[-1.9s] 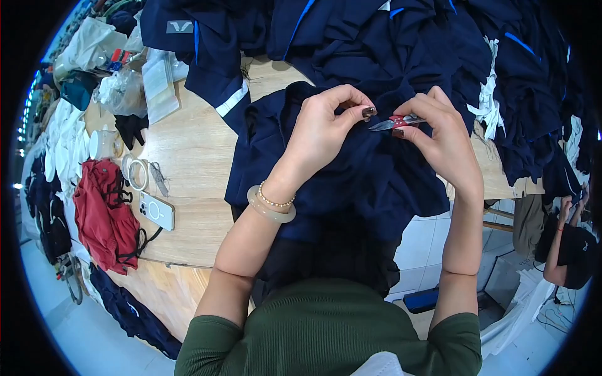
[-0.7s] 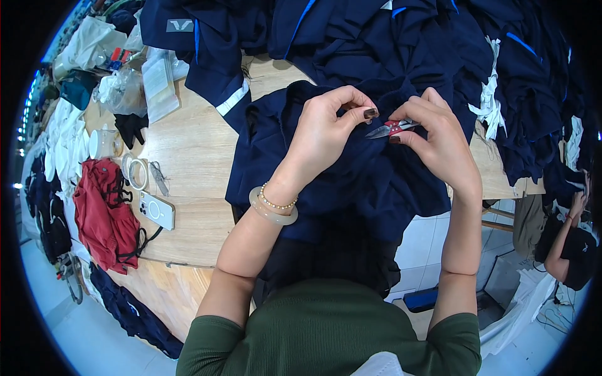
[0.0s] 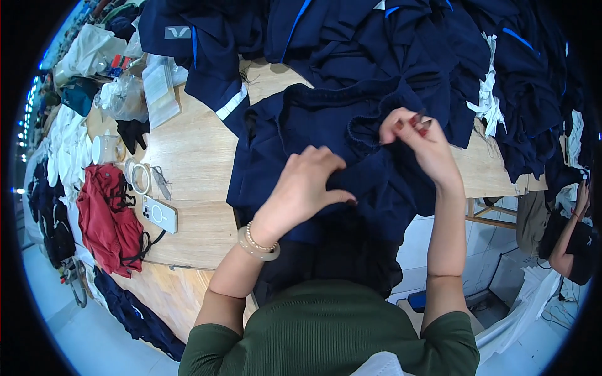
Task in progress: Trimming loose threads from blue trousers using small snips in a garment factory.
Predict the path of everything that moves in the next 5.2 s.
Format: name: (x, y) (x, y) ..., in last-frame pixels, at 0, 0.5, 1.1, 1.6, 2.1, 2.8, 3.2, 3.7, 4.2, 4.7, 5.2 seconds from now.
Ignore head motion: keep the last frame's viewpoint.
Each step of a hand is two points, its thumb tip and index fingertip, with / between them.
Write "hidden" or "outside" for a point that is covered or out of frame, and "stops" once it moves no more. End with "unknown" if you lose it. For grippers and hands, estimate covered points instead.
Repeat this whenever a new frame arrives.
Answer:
red-handled thread snips: (416, 122) (492, 115) (401, 120) (391, 124) (403, 114) (374, 138) (372, 140) (369, 131) (369, 134) (382, 131) (376, 128)
navy blue trousers: (337, 160) (321, 161) (328, 172) (334, 172) (330, 170) stops
left hand: (343, 178)/(340, 164) (238, 129)/(223, 101) (316, 135)/(300, 120) (324, 128)/(321, 130) (307, 122)/(312, 112) (329, 131)/(324, 106) (329, 135)/(326, 110) (328, 132)/(329, 118) (326, 130)/(338, 125) (334, 129)/(346, 123) (338, 129)/(349, 120)
right hand: (392, 124)/(387, 132) (446, 108)/(433, 107) (400, 116)/(397, 110) (372, 110)/(363, 119) (383, 101)/(373, 107) (366, 141)/(370, 146) (364, 143)/(365, 148) (364, 131)/(362, 140) (367, 135)/(370, 136) (374, 138)/(384, 125) (370, 134)/(378, 124)

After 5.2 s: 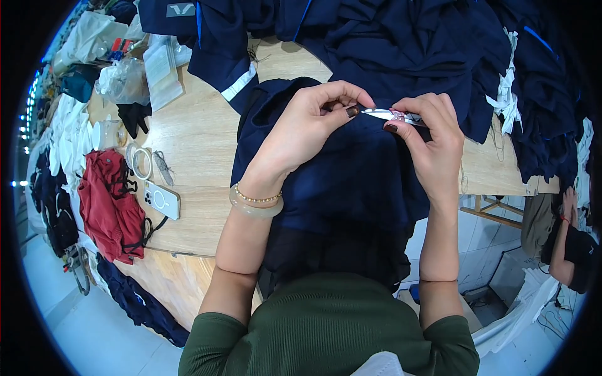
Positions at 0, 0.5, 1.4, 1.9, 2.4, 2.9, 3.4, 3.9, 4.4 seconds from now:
red-handled thread snips: (397, 116) (403, 133) (404, 121) (405, 122) (406, 121) (413, 131) (410, 132) (411, 119) (413, 108)
left hand: (355, 114)/(368, 105) (360, 117)/(359, 86) (360, 109)/(354, 89) (358, 114)/(357, 85) (359, 117)/(360, 84) (347, 118)/(354, 91) (347, 120)/(354, 94) (351, 115)/(358, 92) (355, 113)/(371, 106)
right hand: (391, 122)/(400, 112) (403, 134)/(404, 130) (403, 123)/(400, 116) (396, 132)/(405, 112) (400, 128)/(406, 109) (407, 132)/(406, 134) (402, 137)/(401, 139) (407, 126)/(403, 124) (408, 113)/(404, 115)

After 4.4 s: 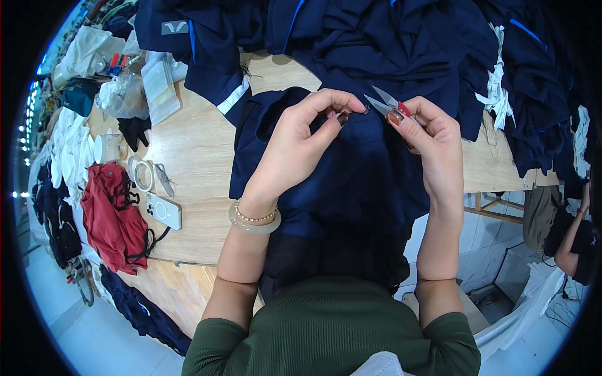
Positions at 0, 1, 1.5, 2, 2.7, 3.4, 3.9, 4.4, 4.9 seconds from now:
red-handled thread snips: (398, 111) (388, 118) (392, 87) (396, 69) (397, 109) (398, 128) (403, 116) (374, 148) (418, 134)
left hand: (342, 120)/(357, 112) (350, 126)/(356, 67) (346, 124)/(366, 109) (343, 120)/(372, 101) (338, 119)/(346, 84) (348, 131)/(345, 86) (351, 129)/(348, 84) (355, 129)/(351, 86) (354, 134)/(355, 88)
right hand: (393, 117)/(390, 119) (383, 121)/(375, 108) (386, 96)/(382, 86) (387, 79)/(384, 79) (391, 114)/(390, 106) (391, 136)/(401, 123) (387, 130)/(398, 115) (372, 138)/(374, 119) (391, 121)/(389, 116)

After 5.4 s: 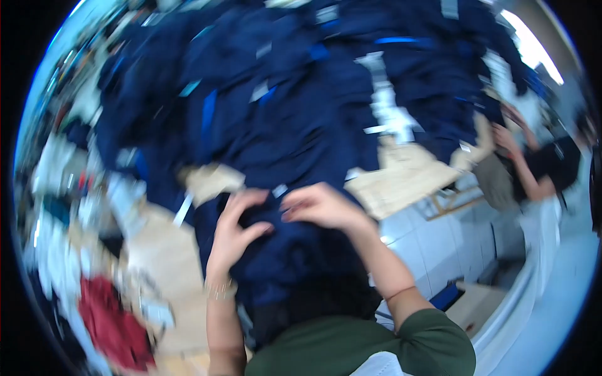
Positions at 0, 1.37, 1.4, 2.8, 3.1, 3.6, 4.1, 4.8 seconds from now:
red-handled thread snips: hidden (302, 206) (304, 207) (308, 167) (317, 206) (317, 203) (319, 202) (324, 199)
navy blue trousers: (292, 246) (267, 243) (267, 243) (259, 238) (273, 238) (273, 235) (273, 235) (270, 230)
left hand: (262, 223)/(255, 201) (260, 234)/(252, 222) (259, 234)/(250, 222) (196, 224)/(188, 212) (215, 232)/(217, 215) (272, 220)/(268, 208) (263, 217)/(254, 204) (266, 234)/(273, 234)
right hand: (287, 217)/(279, 210) (297, 217)/(303, 220) (295, 217)/(302, 221) (310, 171)/(303, 167) (317, 203)/(301, 193) (316, 206)/(300, 195) (316, 204)/(299, 196) (320, 203)/(305, 193)

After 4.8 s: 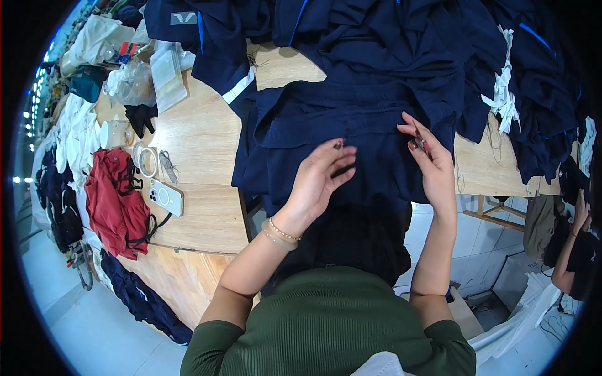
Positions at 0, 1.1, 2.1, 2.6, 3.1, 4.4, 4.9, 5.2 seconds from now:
red-handled thread snips: (420, 143) (389, 134) (387, 134) (380, 133) (366, 117) (386, 129) stops
left hand: (338, 148)/(345, 152) (328, 128)/(332, 135) unknown
right hand: (413, 145)/(403, 125) (381, 140)/(390, 137) (380, 140)/(389, 138) (373, 141)/(383, 137) (369, 120)/(374, 118) (392, 122)/(385, 140) (367, 128)/(371, 116) (367, 130)/(370, 120)

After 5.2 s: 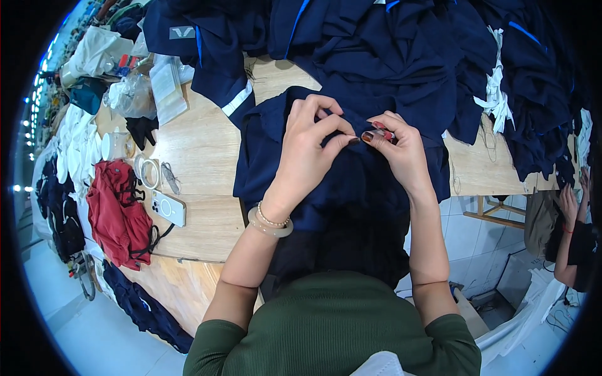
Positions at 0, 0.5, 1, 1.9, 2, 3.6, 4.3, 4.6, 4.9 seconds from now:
red-handled thread snips: (384, 134) (383, 134) (367, 117) (362, 111) (361, 111) (378, 91) (381, 121) stops
left hand: (341, 136)/(341, 127) (344, 142)/(343, 137) (331, 119)/(327, 116) (328, 113)/(326, 108) (332, 114)/(331, 112) (337, 110)/(337, 109) (342, 106)/(343, 107) stops
right hand: (363, 139)/(366, 128) (369, 141)/(370, 131) (358, 123)/(358, 115) (355, 118)/(353, 113) (355, 118)/(352, 113) (373, 103)/(370, 98) (378, 125)/(384, 114) stops

